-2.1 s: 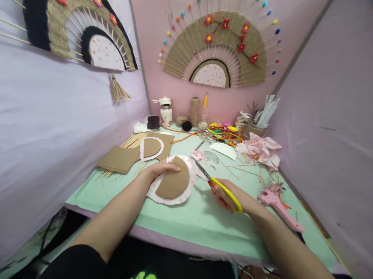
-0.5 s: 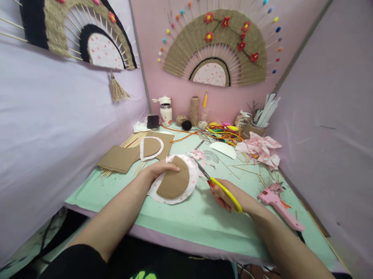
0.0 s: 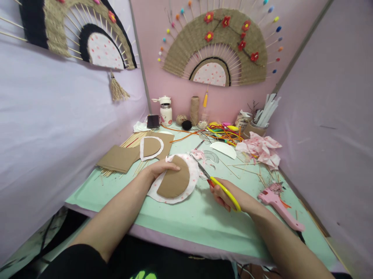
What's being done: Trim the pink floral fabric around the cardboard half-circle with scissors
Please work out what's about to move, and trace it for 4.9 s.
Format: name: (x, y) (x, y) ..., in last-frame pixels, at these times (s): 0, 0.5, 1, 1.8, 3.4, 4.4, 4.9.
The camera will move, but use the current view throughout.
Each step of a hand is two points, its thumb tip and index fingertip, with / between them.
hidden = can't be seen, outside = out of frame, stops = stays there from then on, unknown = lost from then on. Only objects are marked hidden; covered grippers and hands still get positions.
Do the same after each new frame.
cardboard half-circle on pink floral fabric: (175, 179) (175, 179) (176, 179) (176, 179) (157, 169) (151, 161) (151, 161)
yellow and red handled scissors: (211, 180) (212, 182) (212, 181) (212, 180) (189, 164) (182, 161) (183, 161)
left hand: (180, 170)/(182, 166) (180, 170)/(183, 167) (180, 170)/(183, 168) (180, 170)/(183, 168) (164, 158)/(166, 157) (156, 151)/(158, 148) (155, 150)/(157, 148)
right hand: (211, 184)/(214, 193) (216, 187)/(212, 194) (214, 185)/(212, 193) (210, 187)/(214, 193) (195, 164)/(185, 183) (178, 161)/(178, 172) (177, 169)/(180, 171)

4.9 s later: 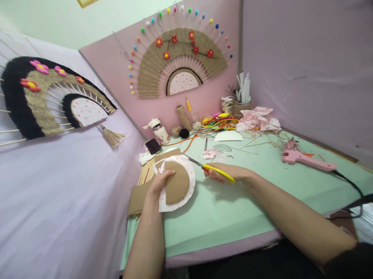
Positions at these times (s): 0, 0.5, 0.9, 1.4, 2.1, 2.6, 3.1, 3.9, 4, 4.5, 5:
left hand: (176, 171)/(174, 168) (175, 172)/(174, 168) (174, 172)/(172, 168) (171, 171)/(172, 165) (166, 165)/(165, 161) (170, 165)/(168, 161) (171, 165)/(169, 162) (169, 165)/(168, 161) (169, 165)/(168, 161) (167, 166)/(168, 164) (166, 167)/(168, 165)

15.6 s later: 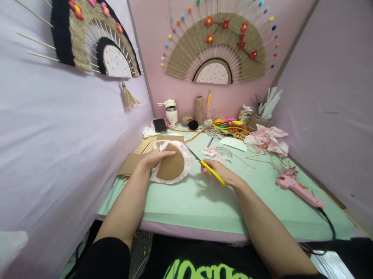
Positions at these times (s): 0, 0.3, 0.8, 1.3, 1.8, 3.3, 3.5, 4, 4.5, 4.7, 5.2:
cardboard half-circle on pink floral fabric: (171, 163) (171, 164) (171, 164) (170, 163) (170, 162) (169, 160) (169, 160) (169, 159) (169, 159) (169, 159) (181, 161)
yellow and red handled scissors: (203, 164) (203, 164) (203, 164) (204, 164) (204, 164) (204, 164) (205, 164) (205, 164) (205, 162) (206, 159) (215, 153)
left hand: (176, 152)/(177, 148) (177, 155)/(178, 146) (177, 155)/(178, 148) (175, 149)/(176, 148) (176, 149)/(176, 148) (176, 148)/(175, 144) (177, 148)/(175, 144) (177, 148)/(176, 145) (177, 147)/(175, 144) (177, 148)/(175, 144) (181, 145)/(180, 144)
right hand: (201, 169)/(205, 172) (202, 170)/(207, 173) (201, 171)/(207, 173) (202, 170)/(207, 173) (202, 170)/(207, 173) (201, 169)/(206, 173) (202, 169)/(207, 173) (201, 170)/(208, 173) (200, 169)/(210, 171) (202, 165)/(209, 169) (202, 157)/(204, 161)

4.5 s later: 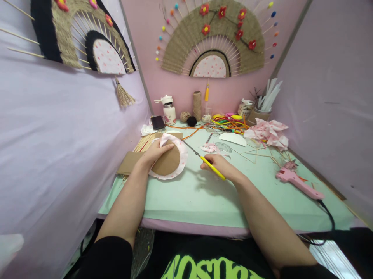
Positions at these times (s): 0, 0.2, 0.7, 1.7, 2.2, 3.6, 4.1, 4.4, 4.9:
cardboard half-circle on pink floral fabric: (167, 157) (167, 156) (179, 158) (187, 161) (195, 162) (172, 148) stops
yellow and red handled scissors: (203, 158) (205, 156) (213, 149) (215, 148) (223, 145) (205, 155) stops
left hand: (174, 145)/(173, 142) (174, 145)/(173, 142) (178, 142)/(178, 141) (184, 146)/(184, 142) (195, 158)/(196, 150) (169, 143)/(172, 138) stops
right hand: (198, 166)/(209, 167) (200, 162)/(208, 165) (200, 154)/(203, 157) (204, 148)/(206, 153) (204, 149)/(211, 150) (200, 160)/(203, 164) (200, 161)/(203, 164) (201, 159)/(204, 163) (201, 159)/(208, 164)

